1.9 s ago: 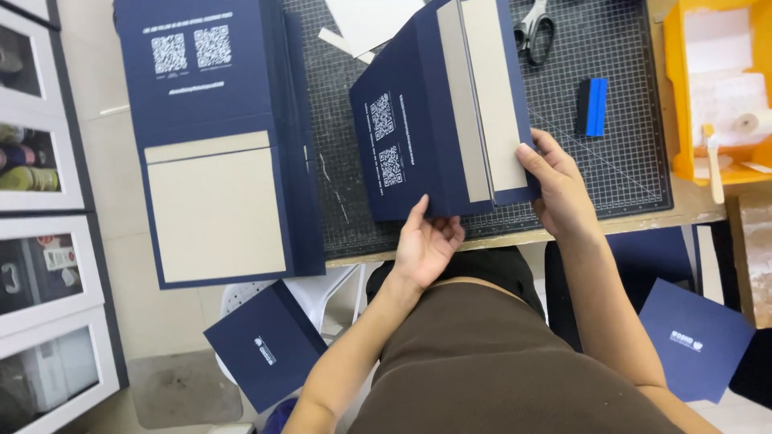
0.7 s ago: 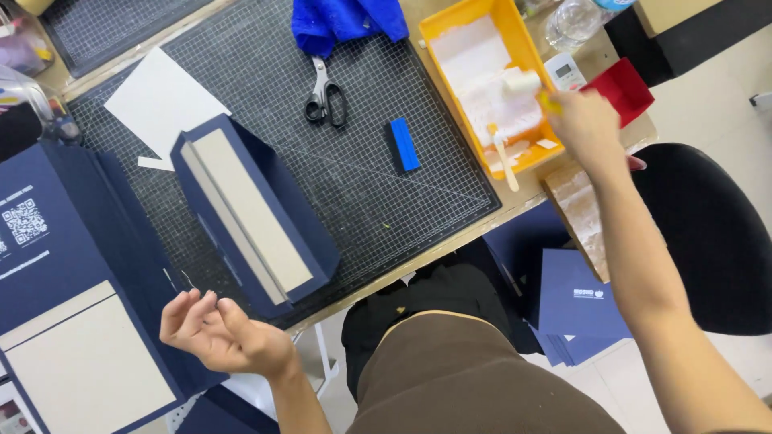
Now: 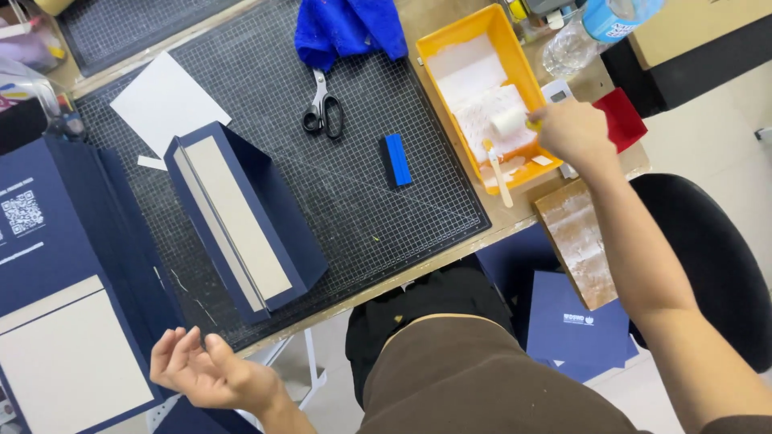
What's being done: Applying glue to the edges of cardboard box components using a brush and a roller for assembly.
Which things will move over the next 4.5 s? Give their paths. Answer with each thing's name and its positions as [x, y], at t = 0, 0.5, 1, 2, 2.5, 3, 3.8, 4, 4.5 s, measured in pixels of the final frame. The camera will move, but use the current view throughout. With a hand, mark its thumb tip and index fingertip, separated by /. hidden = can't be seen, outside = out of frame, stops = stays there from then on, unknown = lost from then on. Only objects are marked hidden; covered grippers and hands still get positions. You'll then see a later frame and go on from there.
navy cardboard box with QR codes and a narrow beige flap: [239, 222] [239, 222] [239, 222] [239, 222] [239, 222] [239, 222] [224, 231] [240, 230] [255, 234]
small glue roller with yellow handle: [531, 122] [500, 103] [490, 128] [531, 94] [534, 76] [466, 145] [247, 245] [257, 223] [266, 200]
right hand: [551, 131]/[530, 124] [517, 112]/[499, 99] [516, 138]/[503, 136] [539, 102]/[531, 102] [531, 96]/[532, 79] [446, 193]/[457, 185] [280, 273]/[294, 248] [292, 263]/[301, 231] [309, 249]/[312, 221]

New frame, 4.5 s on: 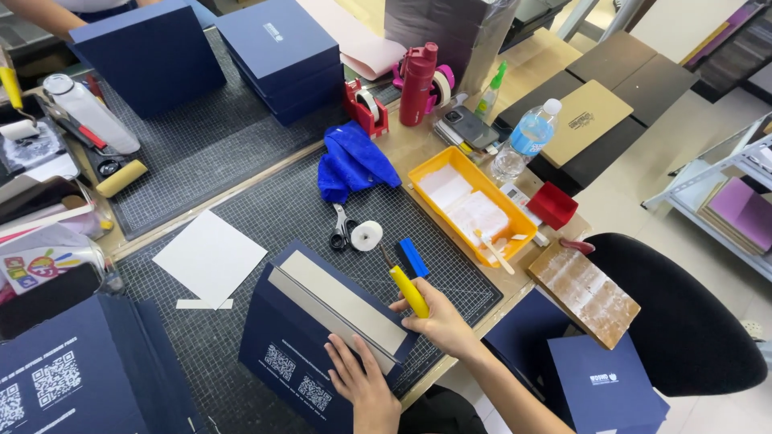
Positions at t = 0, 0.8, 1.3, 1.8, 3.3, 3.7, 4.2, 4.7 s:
navy cardboard box with QR codes and a narrow beige flap: [326, 338] [327, 338] [320, 333] [308, 334] [289, 347] [291, 346] [296, 347] [298, 349]
small glue roller with yellow handle: [393, 269] [395, 270] [406, 304] [403, 337] [316, 284] [310, 286] [297, 277] [295, 271]
left hand: [391, 380]/[357, 336] [385, 379]/[355, 338] [376, 377]/[354, 339] [368, 387]/[345, 348] [354, 372]/[339, 349] [357, 374]/[340, 349] stops
right hand: [400, 322]/[397, 298] [401, 323]/[398, 302] [438, 338]/[416, 307] [436, 371]/[416, 340] [334, 296]/[329, 281] [329, 294]/[324, 282] [311, 289]/[309, 269] [312, 286]/[309, 268]

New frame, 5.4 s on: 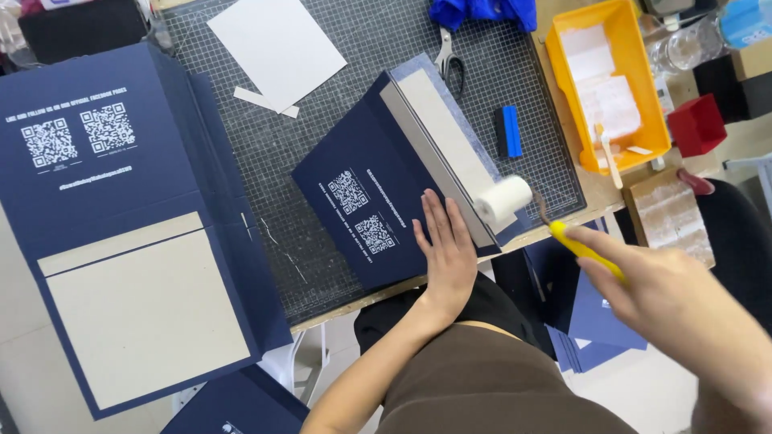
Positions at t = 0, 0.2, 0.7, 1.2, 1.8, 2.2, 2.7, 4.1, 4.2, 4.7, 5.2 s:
navy cardboard box with QR codes and a narrow beige flap: [405, 175] [408, 172] [415, 170] [419, 176] [421, 181] [422, 185] [419, 186] [413, 184] [414, 182] [411, 179] [414, 185]
small glue roller with yellow handle: [549, 224] [501, 126] [546, 209] [579, 255] [575, 253] [573, 257] [562, 253] [471, 104] [504, 151] [518, 152] [468, 82]
right hand: [586, 274]/[566, 235] [525, 160]/[514, 129] [573, 255]/[558, 217] [613, 305]/[597, 262] [602, 301]/[592, 264] [596, 305]/[581, 263] [585, 301]/[569, 260] [492, 128]/[482, 105] [527, 185]/[517, 153] [543, 180]/[540, 150] [496, 107]/[487, 72]

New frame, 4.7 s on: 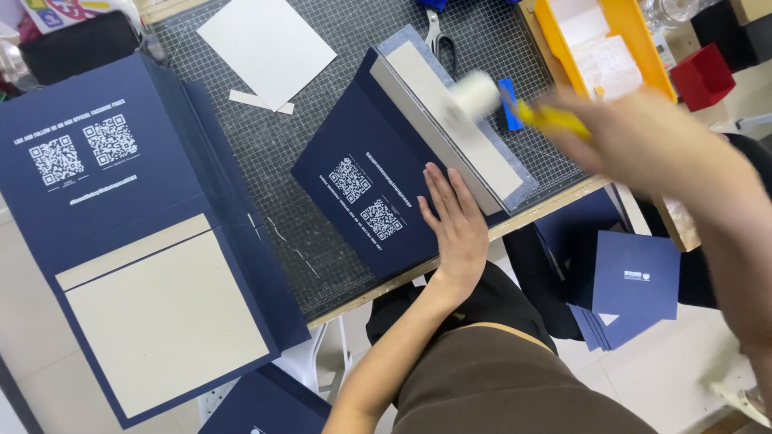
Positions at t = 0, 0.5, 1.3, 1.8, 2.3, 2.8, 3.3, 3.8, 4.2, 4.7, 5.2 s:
navy cardboard box with QR codes and a narrow beige flap: [410, 154] [414, 160] [414, 157] [412, 157] [419, 160] [422, 161] [423, 162] [432, 152] [413, 141] [387, 145] [385, 151]
small glue roller with yellow handle: [515, 108] [457, 40] [566, 201] [419, 17] [560, 208] [555, 155] [495, 49] outside [676, 90] stops
small glue brush with wooden handle: [613, 119] [613, 119] [613, 119] [613, 119] [613, 119] [613, 119] [613, 119] [613, 119] [613, 119] [613, 119] [627, 82]
left hand: [455, 203]/[451, 172] [456, 202]/[452, 173] [456, 202]/[451, 174] [452, 210]/[453, 172] [462, 203]/[450, 172] [449, 216]/[454, 172] [450, 215]/[454, 171] [455, 237]/[456, 170] [382, 242]/[415, 171] [372, 224]/[362, 177] [366, 214]/[341, 190]
right hand: [544, 132]/[538, 105] [486, 61]/[474, 28] [612, 244]/[595, 208] [462, 53]/[450, 27] [594, 260]/[571, 215] [575, 185]/[560, 155] [514, 62]/[497, 53] outside [676, 116]/[693, 95] [636, 130]/[634, 111] [630, 72]/[626, 78]

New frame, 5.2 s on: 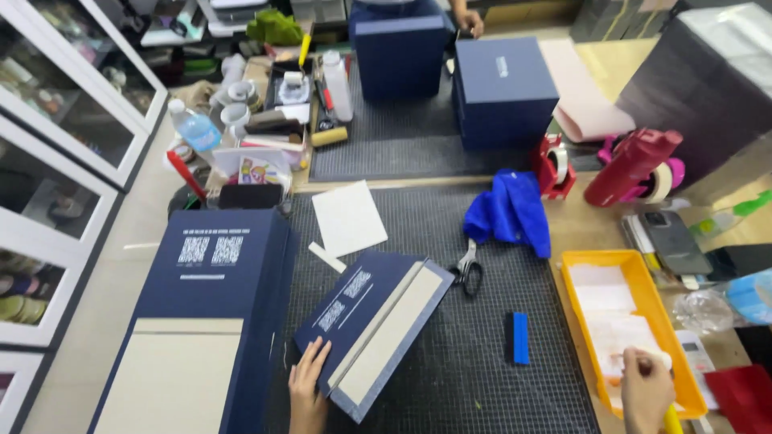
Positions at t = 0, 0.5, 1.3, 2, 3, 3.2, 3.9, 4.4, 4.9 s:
small glue brush with wooden handle: [630, 358] [652, 384] [648, 386] [641, 384] [652, 394] [642, 349] [446, 363] [411, 396] outside
left hand: [333, 371]/[330, 343] [381, 431]/[337, 389] [388, 409]/[361, 375] [388, 405]/[363, 377] [371, 419]/[355, 400] [379, 410]/[344, 380] [385, 412]/[354, 376] [384, 418]/[354, 385] [385, 419]/[353, 392]
right hand: [631, 350]/[632, 354] [665, 380]/[665, 394] [634, 375]/[632, 379] [619, 373]/[633, 390] [642, 379]/[661, 394] [650, 339]/[642, 351] [429, 366]/[423, 354] [393, 395]/[392, 400] [324, 430]/[327, 433]

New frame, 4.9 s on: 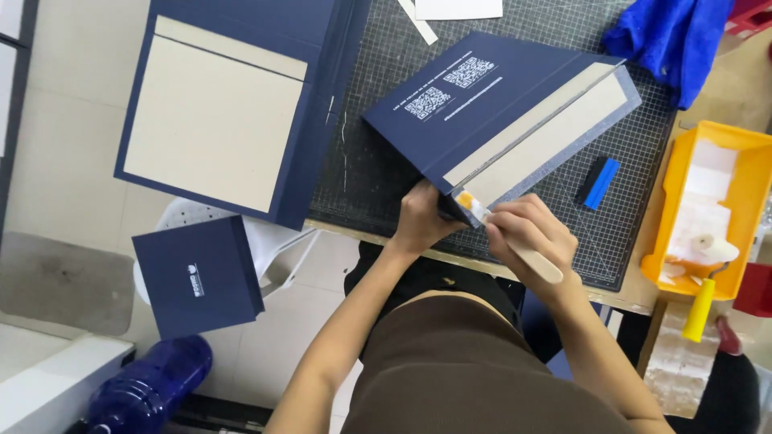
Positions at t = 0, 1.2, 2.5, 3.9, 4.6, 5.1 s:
navy cardboard box with QR codes and a narrow beige flap: [501, 121] [495, 118] [476, 138] [484, 130] [481, 128] [496, 128]
small glue brush with wooden handle: [509, 237] [513, 230] [751, 248] [714, 292] [727, 287] [742, 285]
left hand: [475, 224]/[447, 188] [474, 219]/[448, 187] [451, 222]/[428, 174] [459, 210]/[440, 178] [457, 202]/[444, 178] [470, 203]/[455, 170]
right hand: [481, 220]/[483, 225] [490, 219]/[491, 221] [758, 240]/[743, 236] [705, 272]/[702, 273] [737, 275]/[727, 282] [747, 281]/[748, 281]

